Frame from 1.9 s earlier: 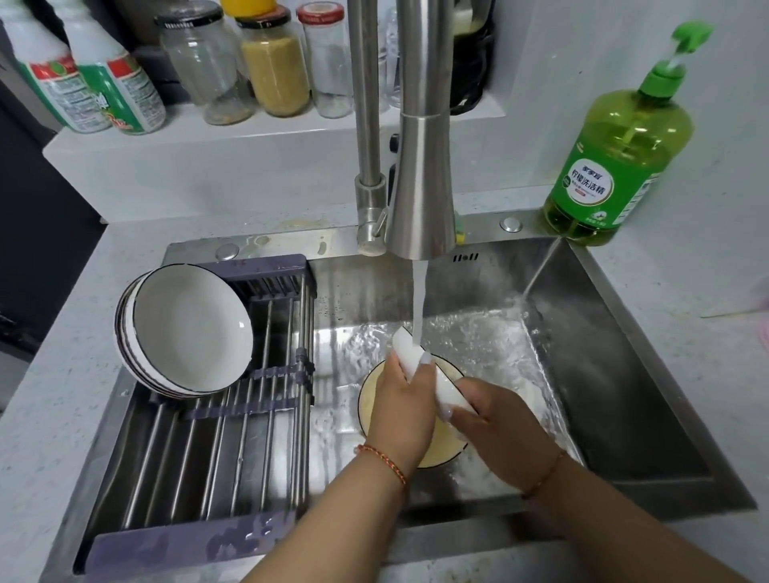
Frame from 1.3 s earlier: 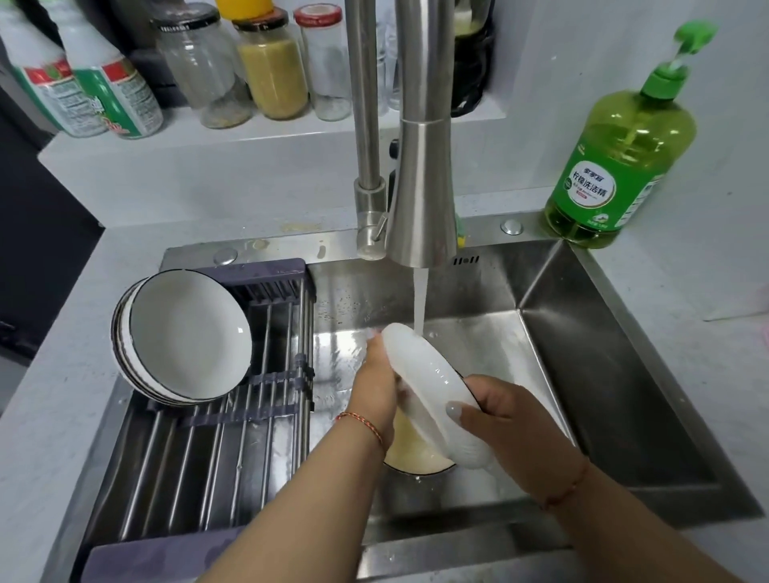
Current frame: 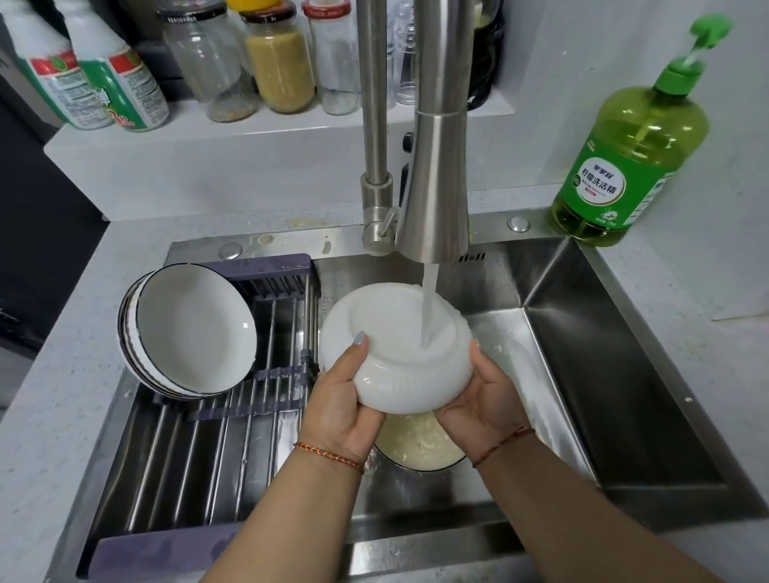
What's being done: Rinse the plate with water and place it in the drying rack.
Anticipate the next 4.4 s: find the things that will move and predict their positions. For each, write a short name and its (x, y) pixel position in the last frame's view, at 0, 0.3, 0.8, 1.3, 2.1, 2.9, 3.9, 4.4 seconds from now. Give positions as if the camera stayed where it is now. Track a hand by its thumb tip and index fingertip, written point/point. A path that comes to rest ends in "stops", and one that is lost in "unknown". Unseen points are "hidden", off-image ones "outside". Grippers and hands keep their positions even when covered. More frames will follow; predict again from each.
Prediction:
white plate with black rim: (396, 347) (420, 365) (438, 391) (436, 380) (396, 391) (386, 396) (218, 307) (216, 316)
left hand: (373, 335)/(386, 323) (384, 368)/(393, 369) (399, 330)/(400, 341) (387, 342)/(388, 336) (367, 341)/(347, 323) (290, 357)/(321, 343) (48, 319)/(99, 296) (70, 329)/(97, 300)
right hand: (461, 338)/(431, 323) (460, 350)/(447, 338) (409, 434)/(395, 398) (400, 377)/(370, 353) (386, 464)/(375, 420) (379, 420)/(395, 439) (171, 330)/(193, 356) (146, 338)/(148, 344)

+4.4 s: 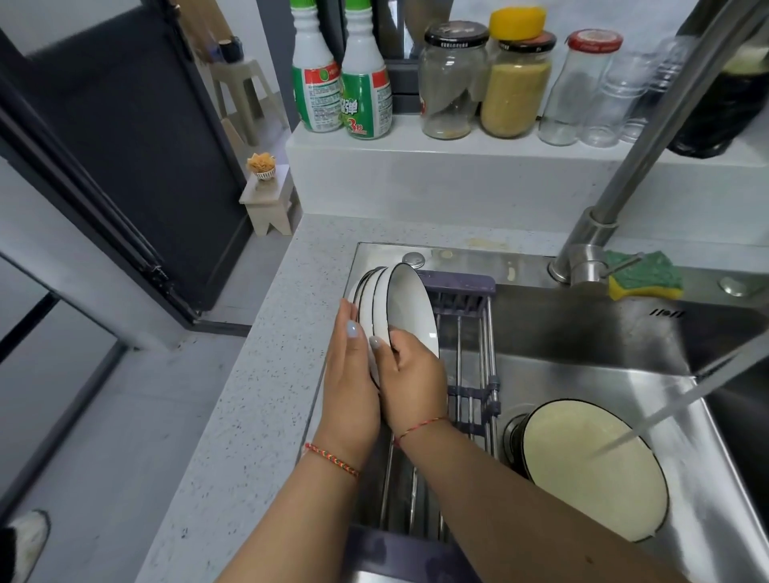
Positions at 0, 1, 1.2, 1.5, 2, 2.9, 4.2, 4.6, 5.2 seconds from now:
white plate with black rim: (406, 322) (419, 344) stops
white plate with black rim: (595, 469) (595, 469) (595, 469) (589, 467) (591, 473) (617, 446) (649, 464) (631, 481) (681, 460)
left hand: (354, 320)/(347, 293) (522, 377)/(524, 365) (547, 425)/(552, 434) (563, 442)/(561, 449) (562, 445)/(568, 452) (570, 429)/(576, 420) (590, 433)/(603, 441) (585, 436)/(605, 444) (710, 446)/(680, 437)
right hand: (376, 336)/(370, 341) (567, 448)/(567, 466) (648, 459)/(645, 453) (658, 482)/(655, 476) (666, 479)/(658, 472) (694, 479)/(672, 458) (598, 483)/(565, 436) (638, 484)/(625, 435) (687, 504)/(686, 483)

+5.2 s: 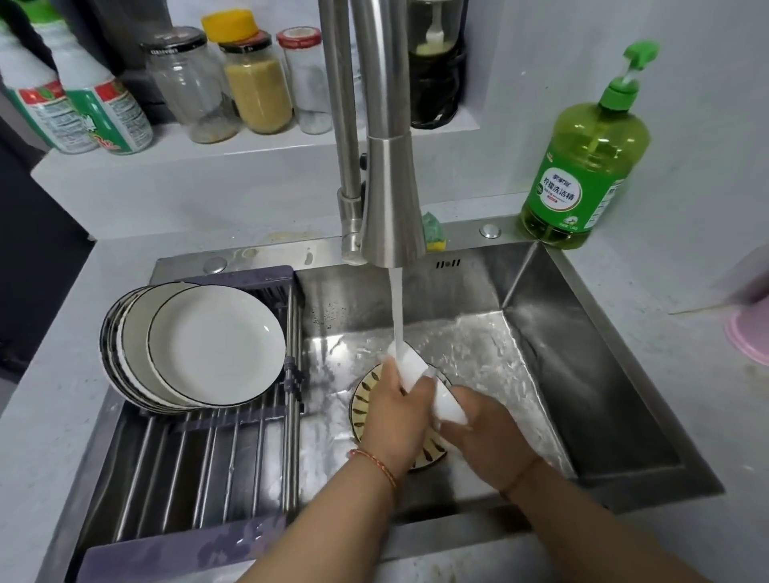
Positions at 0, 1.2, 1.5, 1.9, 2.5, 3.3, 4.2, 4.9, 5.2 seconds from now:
white plate with black rim: (428, 385) (384, 357) (375, 360) (373, 358) (384, 363) (390, 384) (382, 380) (351, 382) (353, 397)
left hand: (431, 367)/(426, 366) (345, 356)/(365, 353) (358, 349)/(368, 340) (355, 339)/(346, 339) (353, 343)/(371, 354) (357, 371)/(354, 324) (345, 352)/(342, 324) (327, 327)/(334, 325) (224, 359)/(220, 359)
right hand: (426, 419)/(422, 402) (423, 347)/(406, 331) (427, 348)/(404, 338) (424, 339)/(397, 335) (380, 392)/(391, 380) (351, 381)/(347, 330) (340, 392)/(320, 361) (349, 423)/(343, 412) (352, 401)/(363, 412)

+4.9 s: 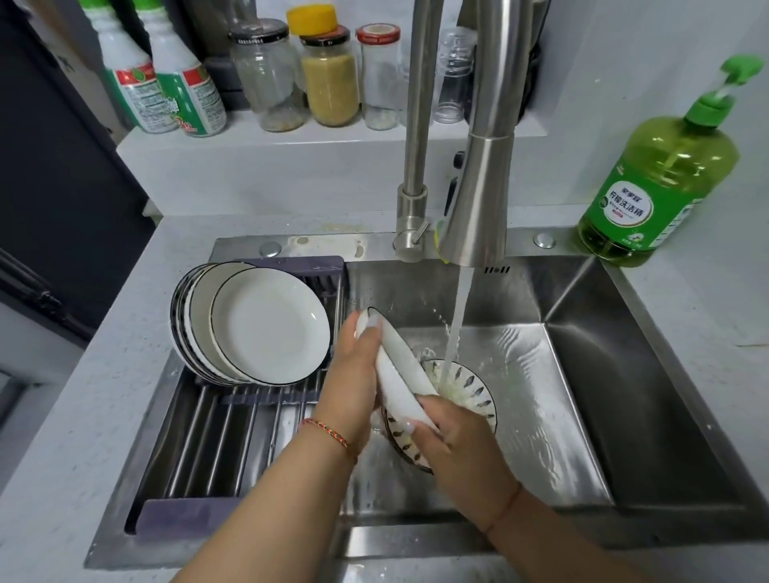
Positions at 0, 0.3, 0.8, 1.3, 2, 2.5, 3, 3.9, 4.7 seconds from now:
white plate with black rim: (269, 326) (269, 326) (269, 326) (269, 323) (227, 313) (224, 312) (212, 316) hidden hidden
white plate with black rim: (402, 376) (406, 392) (304, 320) (278, 316) (254, 301) (243, 304) (249, 312) (254, 318) (254, 318)
left hand: (383, 320)/(387, 319) (279, 340)/(274, 340) (201, 320)/(215, 313) (217, 286)/(206, 291) (171, 235)/(207, 276) (173, 254)/(197, 293) (143, 266)/(195, 298) (372, 355)/(388, 367) (407, 377)/(427, 391)
right hand: (403, 416)/(392, 405) (406, 395)/(412, 408) (290, 323)/(302, 340) (260, 313)/(282, 343) (217, 305)/(241, 330) (204, 315)/(230, 342) (190, 324)/(203, 331) (430, 400)/(431, 410) (493, 412)/(495, 409)

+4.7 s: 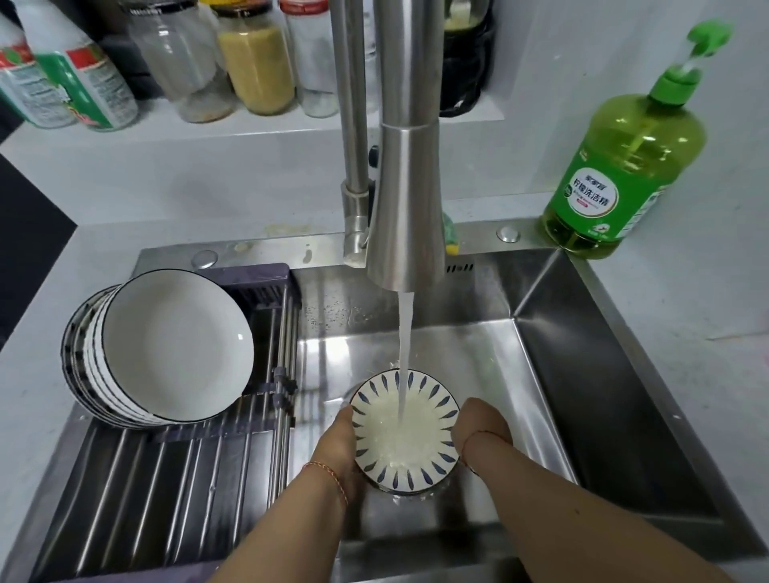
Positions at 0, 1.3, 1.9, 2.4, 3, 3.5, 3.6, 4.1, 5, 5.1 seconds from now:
white plate with blue petal pattern: (404, 430) (395, 400) (402, 417) (421, 394) (412, 388) (399, 355) (397, 357) (367, 372) (390, 406) (384, 403)
left hand: (363, 397)/(386, 411) (335, 400)/(354, 390) (342, 408)/(362, 398) (375, 382)/(384, 389) (378, 324)/(394, 338) (351, 366)/(379, 378) (350, 370)/(372, 376) (352, 362)/(365, 350) (354, 359)/(364, 356) (340, 362)/(366, 358)
right hand: (463, 421)/(465, 417) (357, 477)/(346, 440) (397, 432)/(405, 359) (434, 474)/(420, 455) (414, 409)/(421, 424) (437, 355)/(420, 346) (440, 353)/(421, 342) (429, 372)/(404, 358) (374, 466)/(365, 446) (350, 457)/(349, 446)

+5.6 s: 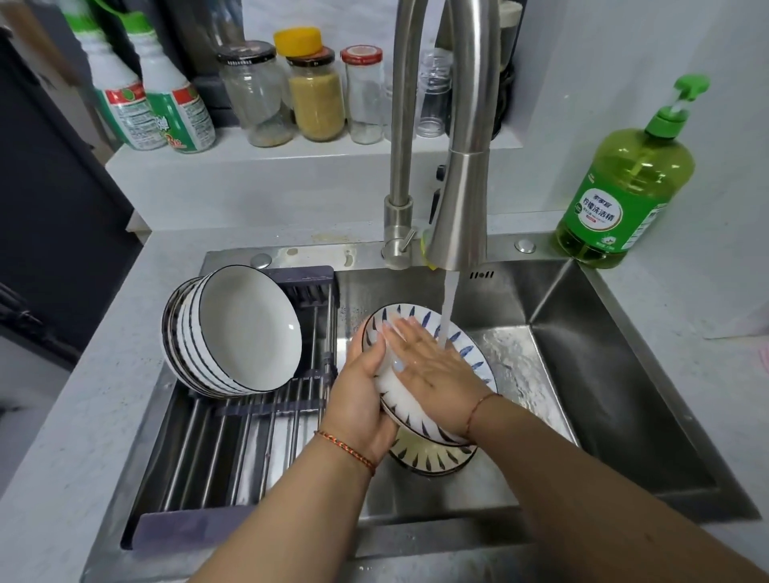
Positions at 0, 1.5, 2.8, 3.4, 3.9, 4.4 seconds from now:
white plate with blue petal pattern: (429, 374) (378, 349) (268, 321) (252, 326) stops
white plate with blue petal pattern: (430, 452) (430, 452) (430, 452) (430, 452) (430, 452) (432, 417)
left hand: (390, 335)/(392, 320) (279, 325)/(306, 313) (129, 317)/(173, 300) (169, 331)/(183, 296) (371, 376)/(386, 387) (391, 390)/(409, 404)
right hand: (392, 360)/(385, 320) (384, 344)/(361, 353) (199, 333)/(204, 323) (231, 353)/(240, 324) (452, 412)/(453, 413) (472, 432)/(471, 424)

